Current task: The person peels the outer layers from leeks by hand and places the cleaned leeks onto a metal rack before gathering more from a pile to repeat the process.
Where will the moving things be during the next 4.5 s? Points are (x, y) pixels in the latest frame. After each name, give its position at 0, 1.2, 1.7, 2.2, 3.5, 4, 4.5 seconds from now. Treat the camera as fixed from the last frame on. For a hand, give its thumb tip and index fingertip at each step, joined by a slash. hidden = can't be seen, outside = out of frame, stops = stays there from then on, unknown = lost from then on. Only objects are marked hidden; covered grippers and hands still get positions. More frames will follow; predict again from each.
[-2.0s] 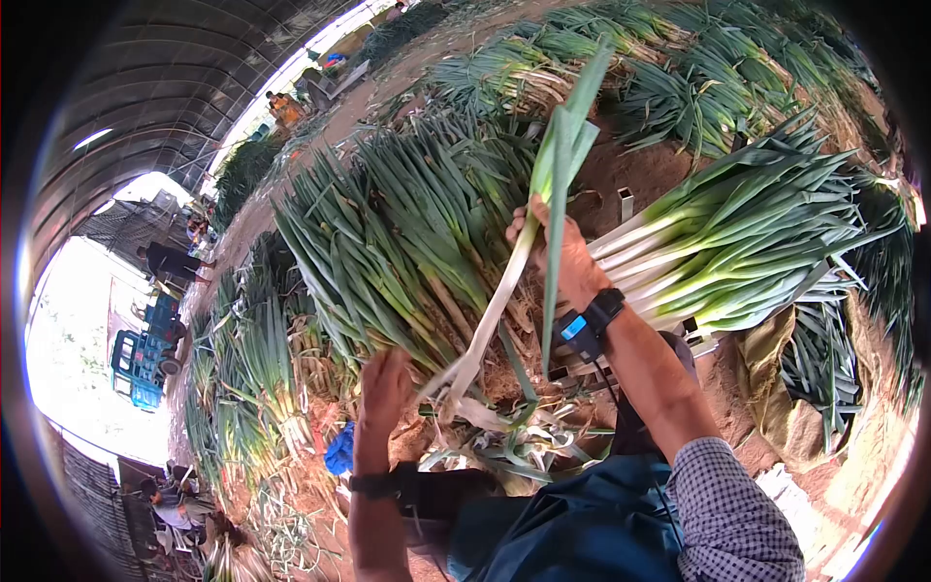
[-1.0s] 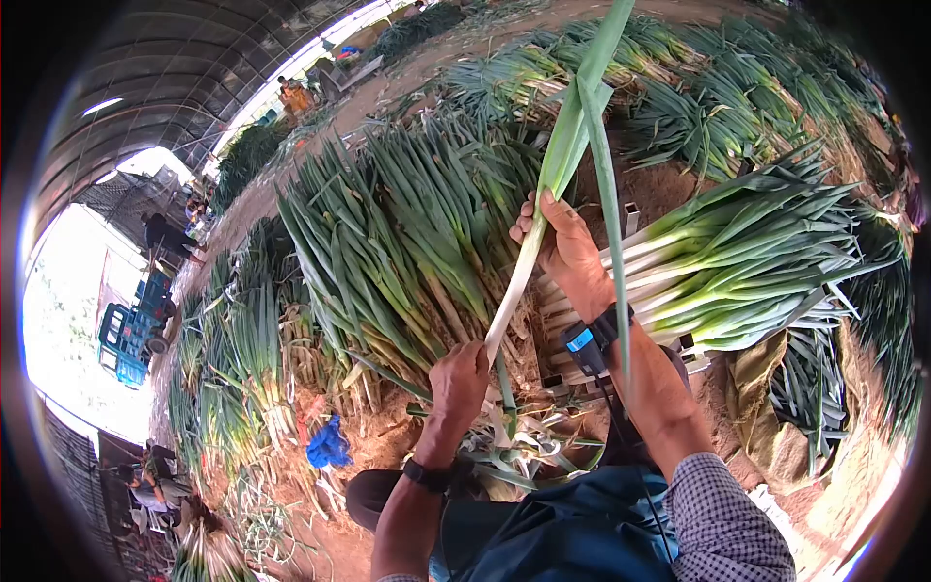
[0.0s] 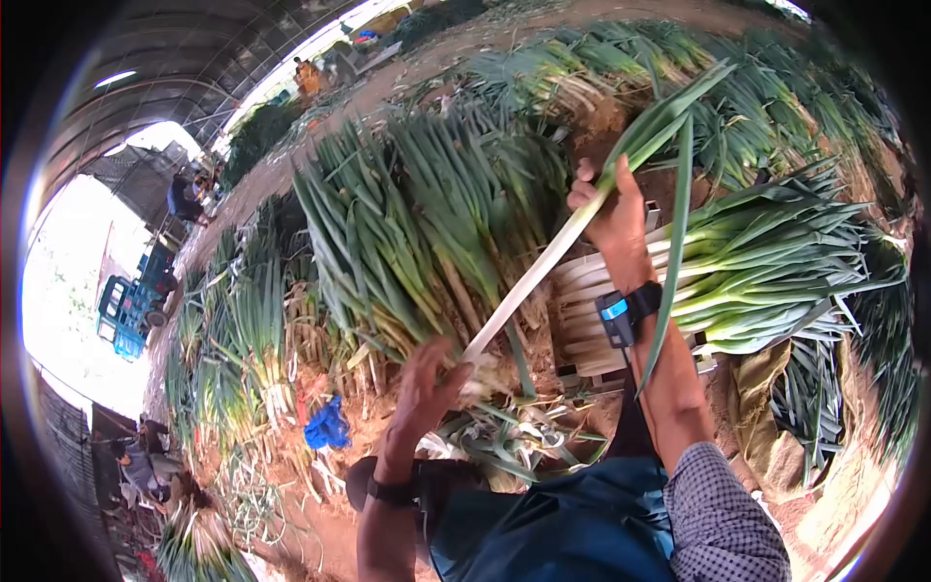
leek with long white stalk: (585, 215) (652, 189) (699, 213) (714, 221) (673, 220) (656, 225) (647, 222)
left hand: (457, 371)/(446, 354) (508, 455)/(507, 452) (572, 396)/(579, 396) (546, 476)/(547, 478) (587, 363)/(574, 350) (575, 370)/(555, 362) (567, 364)/(549, 363)
right hand: (624, 155)/(595, 165) (663, 145)/(644, 160) (723, 163)/(705, 172) (742, 165)/(720, 171) (685, 167)/(666, 184) (658, 173)/(648, 194) (642, 178)/(640, 203)

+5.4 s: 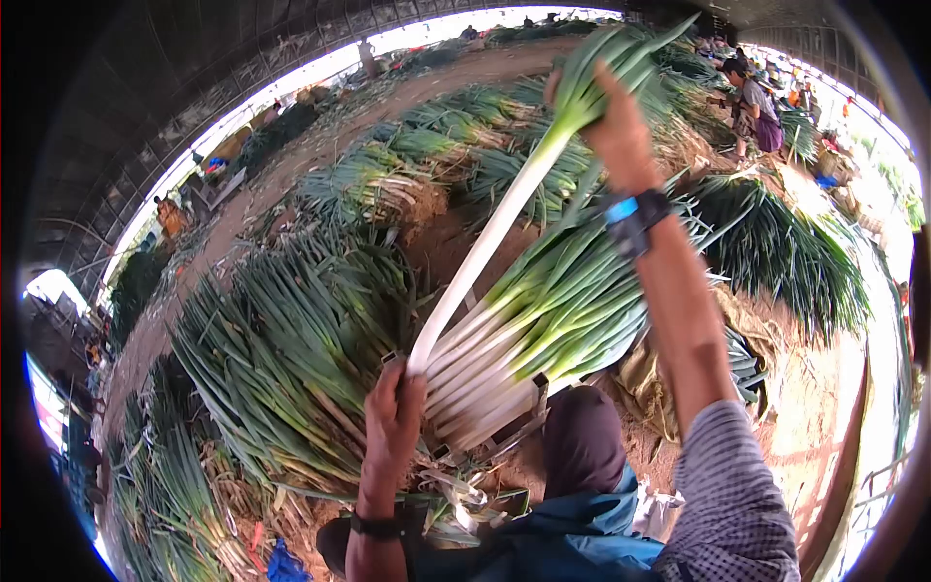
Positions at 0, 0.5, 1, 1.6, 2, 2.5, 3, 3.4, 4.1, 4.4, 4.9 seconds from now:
leek with long white stalk: (531, 175) (529, 245) (511, 281) (499, 232) (478, 267) (480, 286) (487, 297) (501, 278) (496, 288) stops
left hand: (418, 377)/(413, 372) (423, 348)/(420, 343) (407, 359)/(405, 350) (465, 315)/(460, 315) (470, 326)/(465, 326) (470, 330)/(465, 326) (467, 329)/(464, 327) (469, 332)/(465, 327) (456, 326)/(444, 318) (449, 331)/(438, 328) (450, 329)/(437, 325)
right hand: (601, 62)/(576, 64) (603, 202)/(604, 223) (544, 274)/(535, 263) (531, 226)/(513, 214) (508, 255)/(500, 247) (496, 281)/(489, 275) (490, 296)/(498, 289) (507, 278)/(522, 265) (505, 275)/(513, 269) (512, 292)/(510, 268) (517, 303)/(512, 274)

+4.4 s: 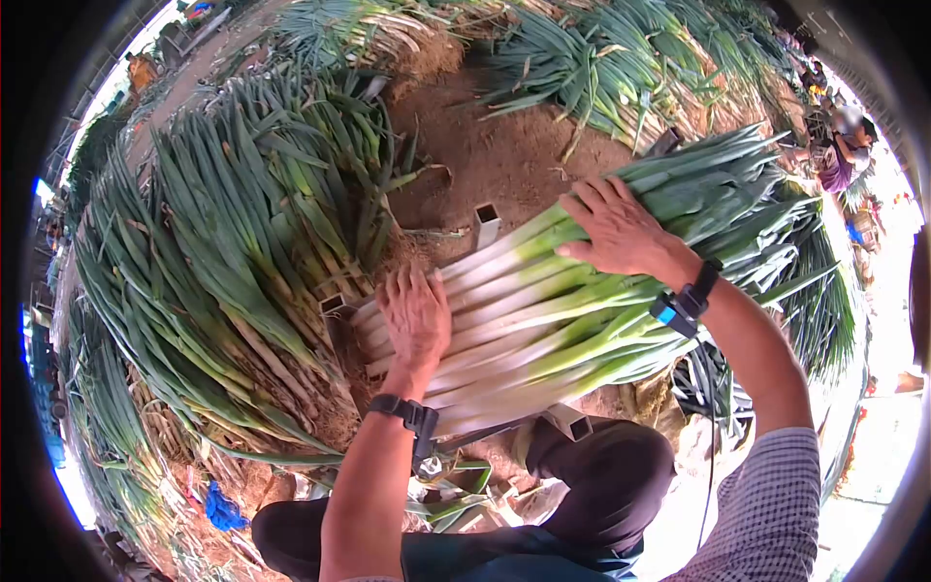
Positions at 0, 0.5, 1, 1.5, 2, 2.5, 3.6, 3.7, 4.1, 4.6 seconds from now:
left hand: (437, 277)/(419, 264) (441, 279)/(420, 265) (472, 321)/(446, 288) (475, 327)/(445, 292) (472, 333)/(438, 296) (440, 361)/(392, 331) (376, 423)/(379, 395) (299, 482)/(291, 451) (194, 528)/(179, 504) (182, 525)/(179, 515)
right hand: (564, 246)/(566, 199) (570, 273)/(574, 218) (647, 302)/(659, 283) (637, 283)/(643, 263) (605, 265)/(607, 217) (604, 268)/(611, 218) (602, 262)/(606, 218) (599, 264)/(601, 220) (339, 519)/(328, 491) (283, 452)/(282, 413)

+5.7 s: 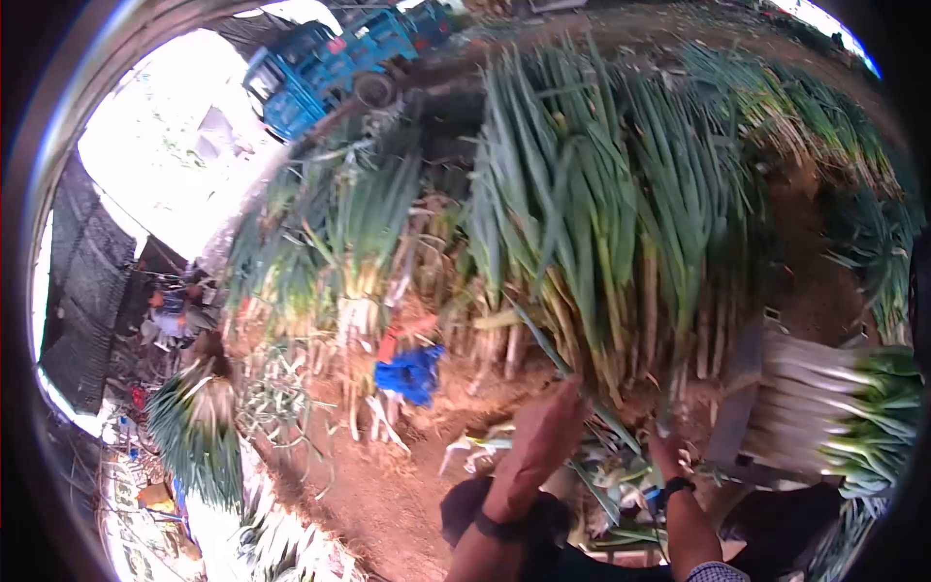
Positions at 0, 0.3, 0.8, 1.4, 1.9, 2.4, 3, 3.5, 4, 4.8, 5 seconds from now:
bunch of leek leaves and peelings: (604, 458) (582, 473) (585, 477) (600, 386) (640, 267) hidden hidden hidden hidden hidden hidden
small handful of leek peelings: hidden hidden hidden hidden (556, 482) (556, 482) (535, 441) (523, 427) (545, 481) hidden (799, 29)
left hand: (584, 398)/(577, 372) (551, 415)/(544, 390) (552, 402)/(542, 381) (516, 385)/(511, 367) (473, 411)/(468, 397) (479, 423)/(474, 401) (489, 414)/(482, 394) (482, 409)/(475, 388) (483, 416)/(480, 399) (574, 450)/(571, 398) (608, 453)/(606, 431)
right hand: (642, 428)/(658, 411) (598, 488)/(628, 444) (619, 471)/(620, 460) (636, 443)/(634, 422) (643, 321)/(651, 298) (608, 472)/(614, 452) (561, 466)/(559, 461) (522, 440)/(516, 422) (577, 498)/(578, 493) unknown

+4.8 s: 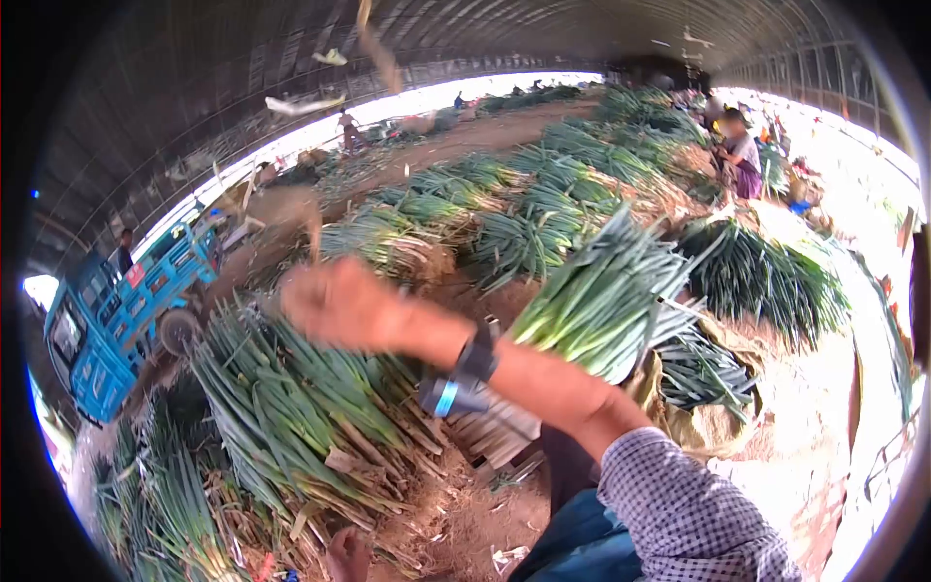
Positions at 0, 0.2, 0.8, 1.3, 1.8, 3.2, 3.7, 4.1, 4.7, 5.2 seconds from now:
leek with dirty outer skin: hidden hidden hidden hidden (317, 459) (329, 465) (323, 468) (284, 494) (332, 495) (310, 511)
small handful of leek peelings: (305, 105) (299, 237) hidden hidden hidden hidden hidden hidden hidden hidden
left hand: (362, 540)/(336, 519) (376, 526)/(367, 520) (391, 537)/(386, 529) (349, 524)/(344, 521) (373, 484)/(378, 489) (385, 491)/(385, 492) (357, 489)/(367, 480) (292, 458)/(305, 453) (370, 511)/(381, 514) (359, 541)/(380, 536)
right hand: (299, 311)/(309, 312) (419, 528)/(422, 522) outside (471, 554)/(463, 550) (465, 518)/(445, 517) (451, 507)/(447, 504) (400, 522)/(400, 519) (393, 525)/(378, 502) (406, 540)/(391, 524) (320, 489)/(331, 501)

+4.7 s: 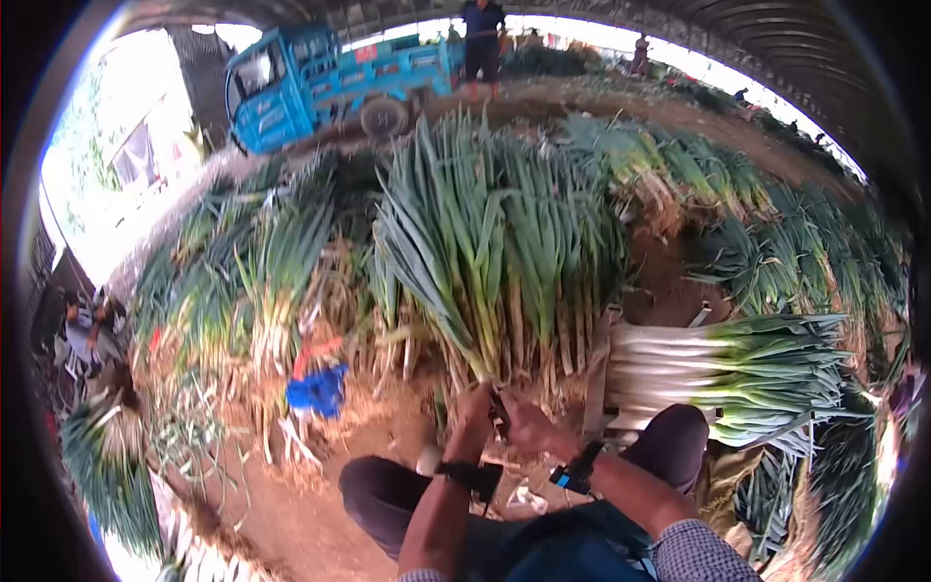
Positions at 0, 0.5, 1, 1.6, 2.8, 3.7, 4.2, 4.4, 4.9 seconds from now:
leek with dirty outer skin: (465, 338) (439, 339) (485, 311) (501, 346) (522, 292) (522, 318) (536, 326) (555, 324) (606, 278)
left hand: (488, 378)/(494, 387) (463, 399)/(486, 409) (486, 369)/(505, 379) (499, 389)/(510, 403) (516, 391)/(518, 396) (513, 391)/(506, 381) (527, 399)/(527, 399) (539, 413)/(526, 395) (546, 382)/(553, 400)
right hand: (499, 428)/(499, 404) (473, 328)/(469, 345) (483, 324)/(483, 312) (500, 332)/(497, 308) (548, 295)/(538, 285) (517, 349)/(514, 351) (549, 334)/(549, 343) (538, 317)/(543, 322) (598, 256)/(600, 262)

